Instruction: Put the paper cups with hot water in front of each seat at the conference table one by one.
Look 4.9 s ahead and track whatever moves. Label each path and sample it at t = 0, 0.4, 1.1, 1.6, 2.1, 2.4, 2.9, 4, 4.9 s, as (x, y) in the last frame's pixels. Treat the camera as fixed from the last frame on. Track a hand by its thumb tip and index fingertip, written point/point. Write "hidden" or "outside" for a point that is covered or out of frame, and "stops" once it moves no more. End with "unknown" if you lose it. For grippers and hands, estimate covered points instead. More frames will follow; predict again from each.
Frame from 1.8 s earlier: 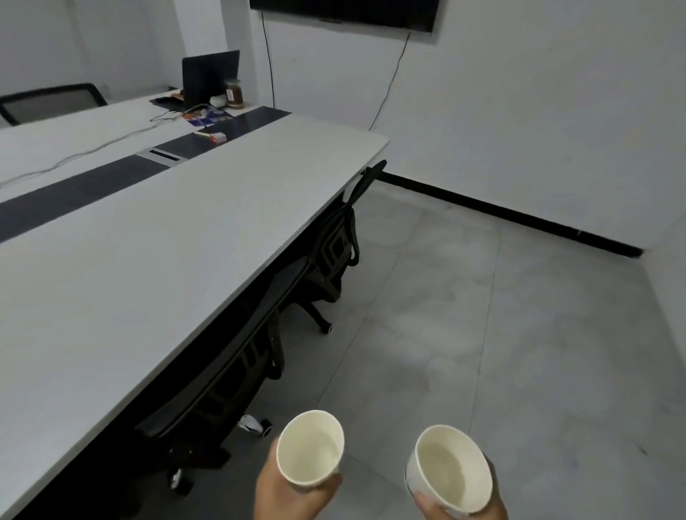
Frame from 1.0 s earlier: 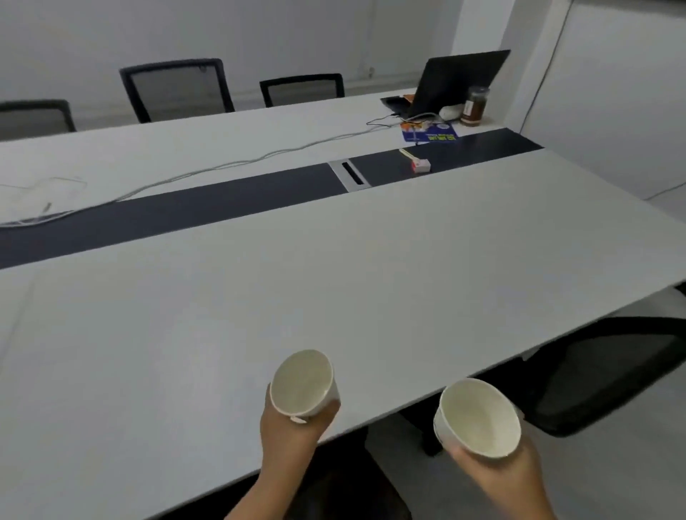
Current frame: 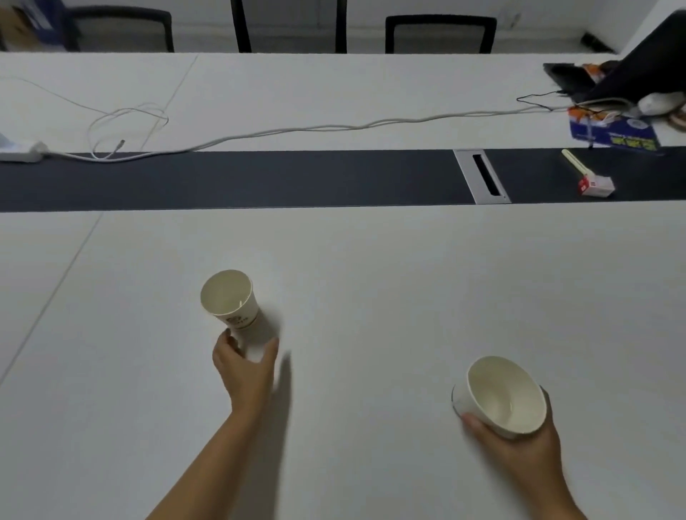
white paper cup: (499, 398) (622, 356) outside (681, 286) stops
left hand: (275, 341)/(233, 329) (459, 360)/(435, 329) (503, 362)/(455, 329) (487, 397)/(465, 372) outside unknown
right hand: (459, 423)/(503, 378) (569, 372)/(618, 348) (633, 296)/(674, 282) (626, 372)/(651, 349) outside unknown

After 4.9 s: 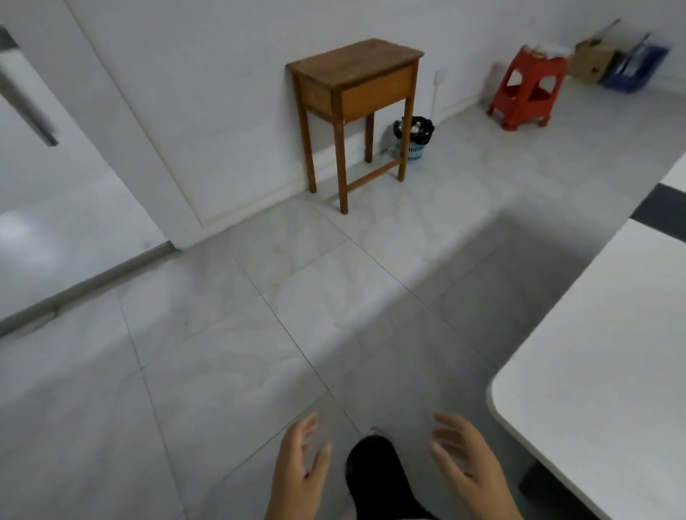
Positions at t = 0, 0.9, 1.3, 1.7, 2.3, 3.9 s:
white paper cup: hidden outside outside outside outside (679, 72)
left hand: (324, 444)/(326, 414) (426, 157)/(430, 145) (497, 147)/(507, 137) (608, 119)/(622, 108) outside (672, 85)/(682, 76)
right hand: (426, 454)/(429, 427) (472, 178)/(480, 165) (534, 167)/(548, 149) (661, 131)/(676, 122) outside outside

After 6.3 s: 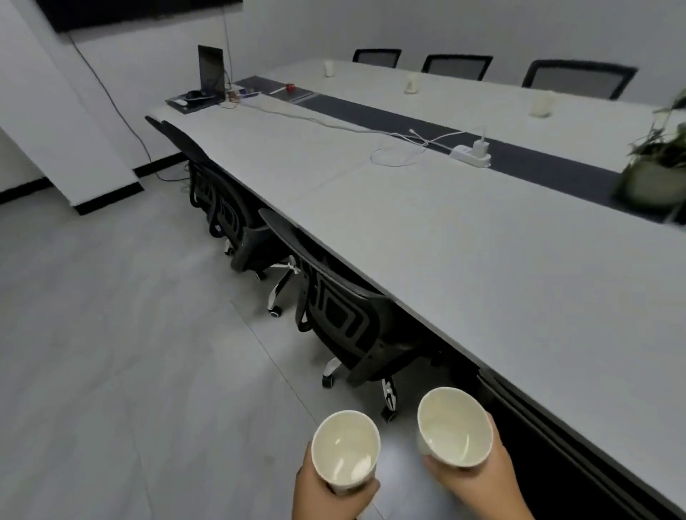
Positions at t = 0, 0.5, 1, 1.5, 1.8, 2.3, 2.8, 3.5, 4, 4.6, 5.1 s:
white paper cup: (346, 451) (384, 247) (393, 198) (395, 193) (395, 198) (395, 198) (395, 198) (395, 198) (395, 198) hidden hidden
white paper cup: (453, 429) (444, 254) (493, 218) (506, 227) (510, 229) (627, 267) outside outside outside outside hidden
left hand: (381, 489)/(345, 429) (388, 261)/(382, 230) (410, 198)/(395, 184) (414, 190)/(398, 179) (412, 196)/(392, 185) (515, 257)/(524, 243) (538, 259)/(534, 261) (535, 264)/(531, 265) (495, 256)/(506, 251) (430, 352)/(448, 346) outside
right hand: (417, 473)/(448, 413) (414, 286)/(450, 257) (464, 240)/(499, 225) (479, 248)/(514, 235) (483, 248)/(518, 239) (594, 281)/(643, 282) (674, 306)/outside (659, 290)/outside (598, 303)/(639, 311) (427, 417)/(454, 412) outside

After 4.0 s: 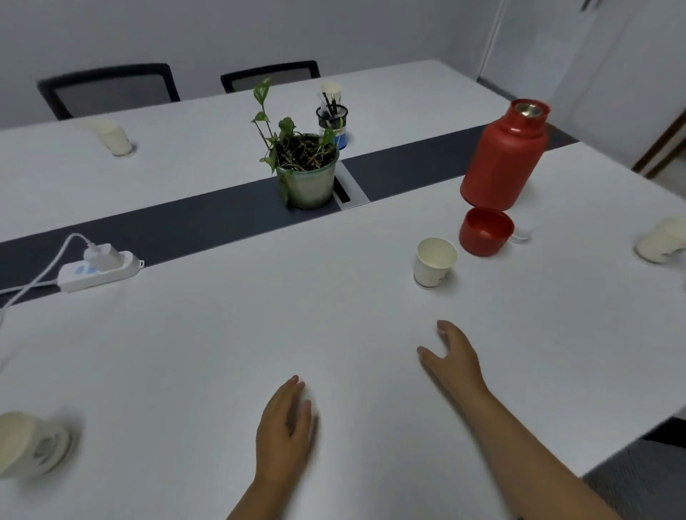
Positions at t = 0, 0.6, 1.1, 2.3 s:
left hand: (305, 405)/(304, 381) outside outside outside
right hand: (418, 347)/(436, 320) outside unknown

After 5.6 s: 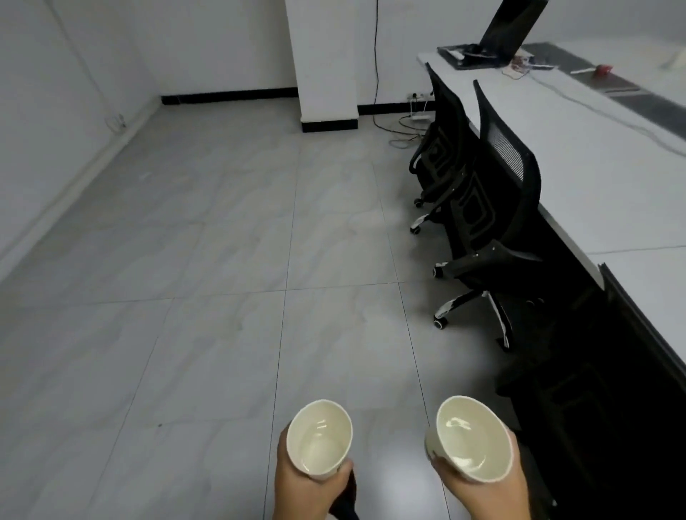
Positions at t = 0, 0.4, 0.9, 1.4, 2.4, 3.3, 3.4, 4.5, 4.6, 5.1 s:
white paper cup: (319, 441) (341, 245) (382, 135) (400, 82) (510, 69) (526, 81) stops
white paper cup: (469, 440) (432, 252) (444, 130) (439, 84) (524, 83) (560, 87) (576, 86) (620, 152) stops
left hand: (353, 466)/(316, 421) (356, 271)/(346, 239) (400, 143)/(378, 140) (406, 98)/(400, 82) (508, 81)/(512, 70) (503, 106)/(512, 101) (510, 109)/(520, 106) (522, 122)/(528, 124) (515, 123)/(524, 124) (485, 91)/(490, 86)
right hand: (429, 472)/(450, 424) (402, 277)/(418, 255) (422, 156)/(444, 131) (422, 107)/(440, 83) (511, 91)/(533, 86) (549, 88)/(567, 90) (564, 88)/(583, 88) (583, 150)/(603, 158) (574, 147)/(588, 157) (488, 88)/(500, 89)

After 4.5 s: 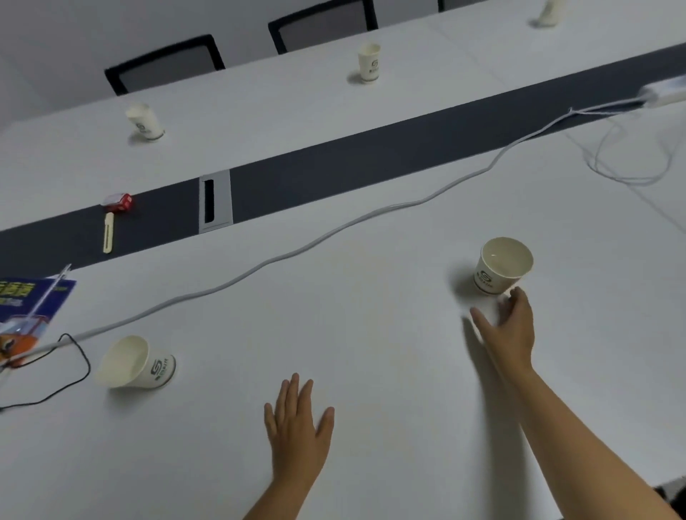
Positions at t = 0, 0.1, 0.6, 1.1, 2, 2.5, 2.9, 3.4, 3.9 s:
left hand: (330, 402)/(309, 378) (329, 420)/(316, 392) outside outside unknown
right hand: (473, 311)/(508, 290) (475, 327)/(512, 312) outside unknown

